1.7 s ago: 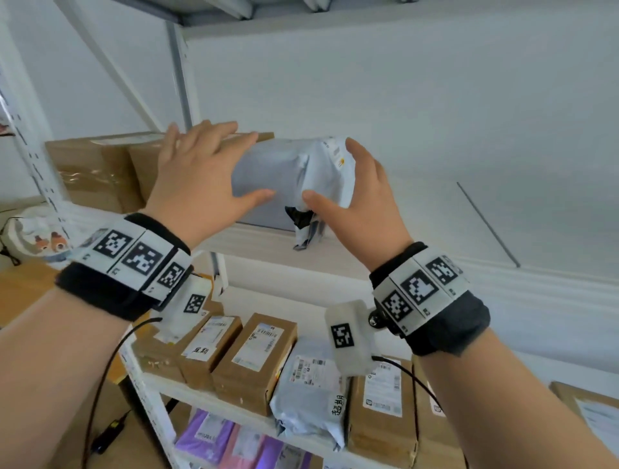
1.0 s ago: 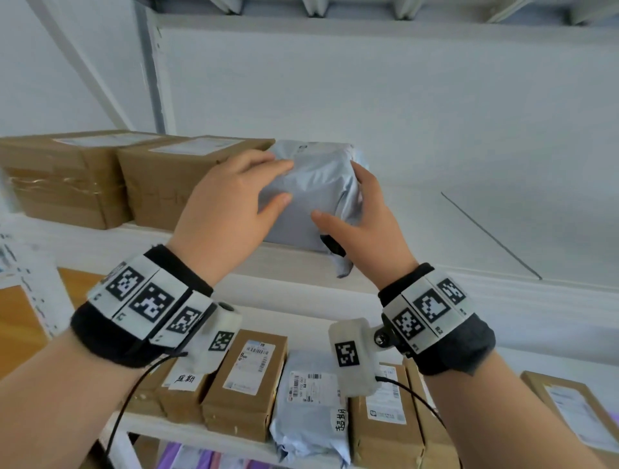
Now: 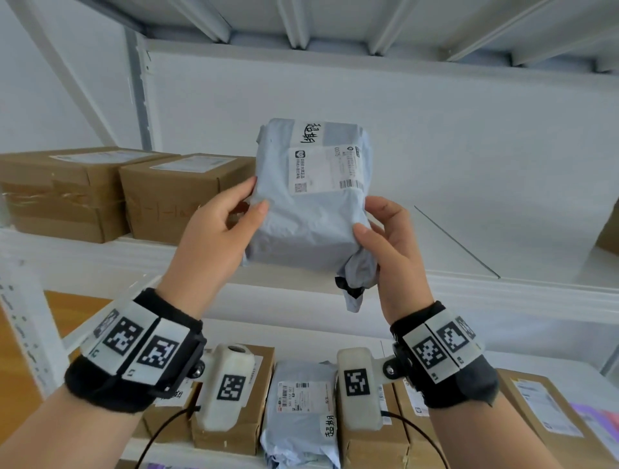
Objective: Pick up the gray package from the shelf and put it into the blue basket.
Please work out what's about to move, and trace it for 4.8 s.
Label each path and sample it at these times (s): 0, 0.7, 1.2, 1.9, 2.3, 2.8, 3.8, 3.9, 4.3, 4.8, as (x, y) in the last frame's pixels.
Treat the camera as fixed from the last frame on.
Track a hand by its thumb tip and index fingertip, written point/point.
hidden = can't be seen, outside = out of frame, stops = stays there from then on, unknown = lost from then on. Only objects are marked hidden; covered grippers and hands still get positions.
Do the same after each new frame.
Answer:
gray plastic package: (310, 196) (314, 187) (313, 181) (305, 208) (298, 192) (334, 205) (341, 237) (341, 236) (333, 219) (335, 215)
left hand: (265, 200)/(261, 169) (264, 243)/(255, 197) (292, 258)/(257, 189) (243, 257)/(254, 198) (244, 267)/(242, 186) (262, 254)/(265, 196) (275, 270)/(255, 176) (268, 262)/(251, 173) (253, 220)/(260, 189) (235, 187)/(268, 190)
right hand: (357, 232)/(360, 207) (358, 258)/(356, 204) (377, 244)/(378, 183) (403, 269)/(384, 203) (413, 241)/(489, 152) (389, 255)/(417, 186) (447, 248)/(425, 211) (441, 241)/(417, 209) (462, 225)/(432, 180) (437, 213)/(403, 192)

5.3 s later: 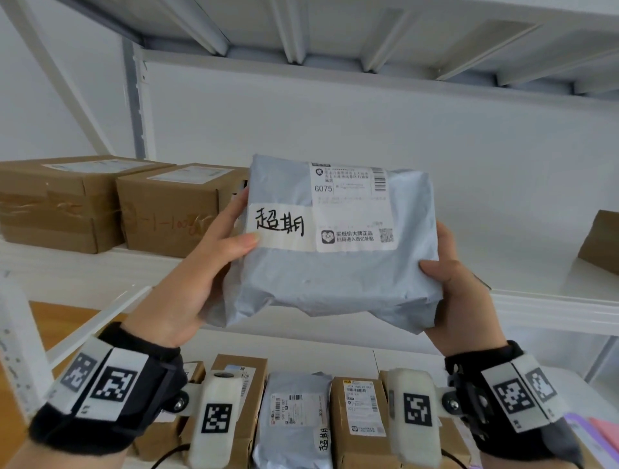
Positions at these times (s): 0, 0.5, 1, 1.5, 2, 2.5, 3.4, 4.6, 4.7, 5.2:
gray plastic package: (336, 242) (353, 271) (496, 333) outside hidden hidden hidden outside outside outside
left hand: (267, 248)/(260, 189) (271, 270)/(287, 215) (405, 323)/(414, 256) outside unknown
right hand: (417, 266)/(407, 211) (431, 297)/(435, 252) outside/(612, 322) unknown

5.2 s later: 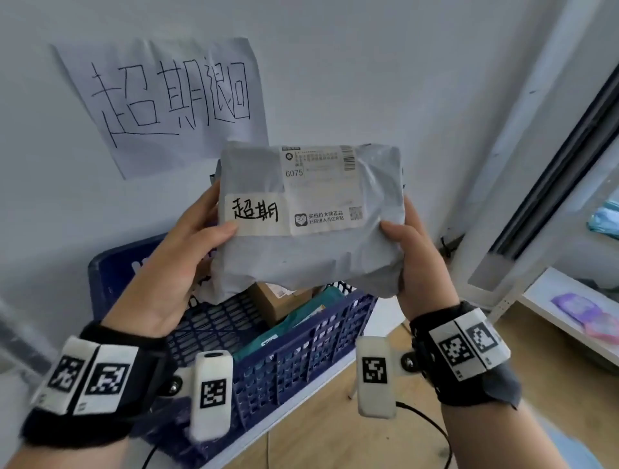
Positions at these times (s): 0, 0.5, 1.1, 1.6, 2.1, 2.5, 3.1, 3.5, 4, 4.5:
gray plastic package: (309, 218) (320, 190) (320, 236) (317, 263) (316, 277) (317, 281) (304, 273) (214, 270) (206, 291) (224, 298)
left hand: (240, 223)/(239, 176) (261, 214)/(245, 180) (283, 259)/(258, 239) (286, 288)/(268, 270) (290, 303)/(280, 301) (291, 291)/(284, 291) (271, 274)/(267, 279) (177, 244)/(165, 249) (191, 264)/(187, 253) (203, 277)/(189, 270)
right hand: (379, 228)/(374, 187) (352, 186)/(338, 162) (346, 222)/(331, 207) (343, 245)/(339, 236) (341, 260)/(346, 259) (348, 264)/(349, 257) (328, 252)/(334, 255) (246, 272)/(253, 277) (234, 301)/(250, 308) (240, 296)/(252, 298)

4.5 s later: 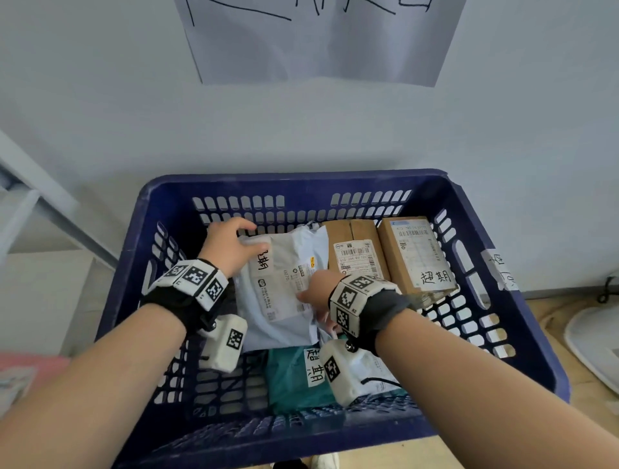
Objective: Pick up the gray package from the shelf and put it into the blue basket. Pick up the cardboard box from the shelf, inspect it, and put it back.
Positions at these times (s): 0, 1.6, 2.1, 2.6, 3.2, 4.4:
gray plastic package: (279, 287) (284, 284) (282, 283) (282, 305) stops
left hand: (266, 244)/(256, 226) (268, 252)/(258, 263) (257, 249)/(244, 246) (272, 235)/(260, 192) (239, 292)/(184, 210) unknown
right hand: (300, 290)/(312, 304) (308, 276)/(313, 271) (312, 261)/(316, 235) (300, 236)/(311, 190) (291, 290)/(309, 205) unknown

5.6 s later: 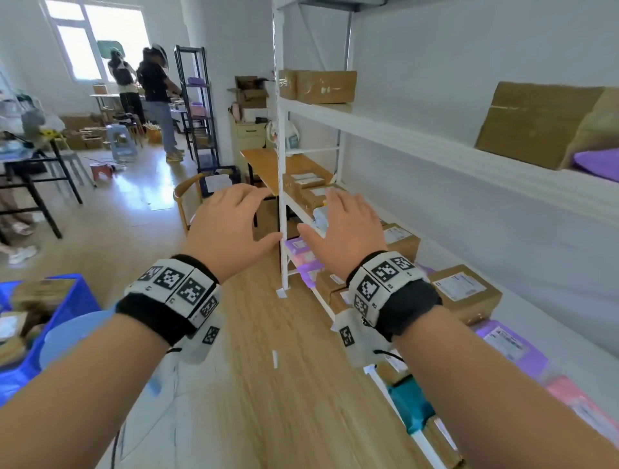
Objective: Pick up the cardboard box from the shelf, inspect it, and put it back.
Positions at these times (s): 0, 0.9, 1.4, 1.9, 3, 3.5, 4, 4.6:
cardboard box with white label and red writing: (326, 87) (326, 87) (326, 87) (326, 87) (326, 87) (327, 86) (323, 70) (327, 71)
left hand: (280, 233)/(265, 194) (218, 148)/(215, 122) (237, 142)/(237, 121) (257, 119)/(256, 100) (300, 81)/(307, 66) (300, 81)/(305, 68) (290, 75)/(294, 75) (285, 88)/(290, 71)
right hand: (301, 221)/(330, 186) (237, 141)/(261, 125) (251, 133)/(274, 120) (267, 108)/(286, 96) (304, 83)/(322, 67) (305, 76)/(321, 66) (300, 71)/(308, 67) (298, 88)/(315, 75)

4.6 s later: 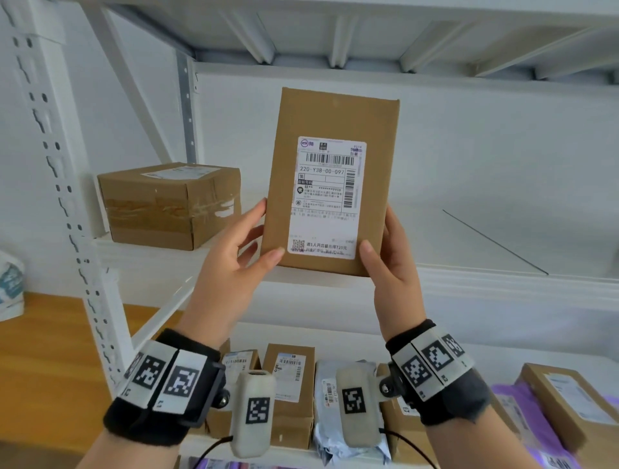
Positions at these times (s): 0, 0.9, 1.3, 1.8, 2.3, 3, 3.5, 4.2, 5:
cardboard box with white label and red writing: (330, 182) (336, 224) (350, 262) (348, 277) (321, 280) (302, 285) (299, 302) (329, 299) (297, 195)
left hand: (283, 248)/(267, 195) (305, 334)/(276, 270) (312, 387)/(319, 318) (309, 422)/(315, 340) (199, 359)/(240, 265) (241, 329)/(267, 316) (247, 330)/(268, 315) (269, 387)/(262, 324) (233, 184)/(265, 182)
right hand: (361, 245)/(378, 205) (388, 306)/(394, 259) (408, 350)/(401, 311) (411, 360)/(397, 321) (417, 332)/(389, 281) (287, 446)/(353, 325) (314, 434)/(365, 325) (354, 389)/(384, 335) (356, 210)/(355, 174)

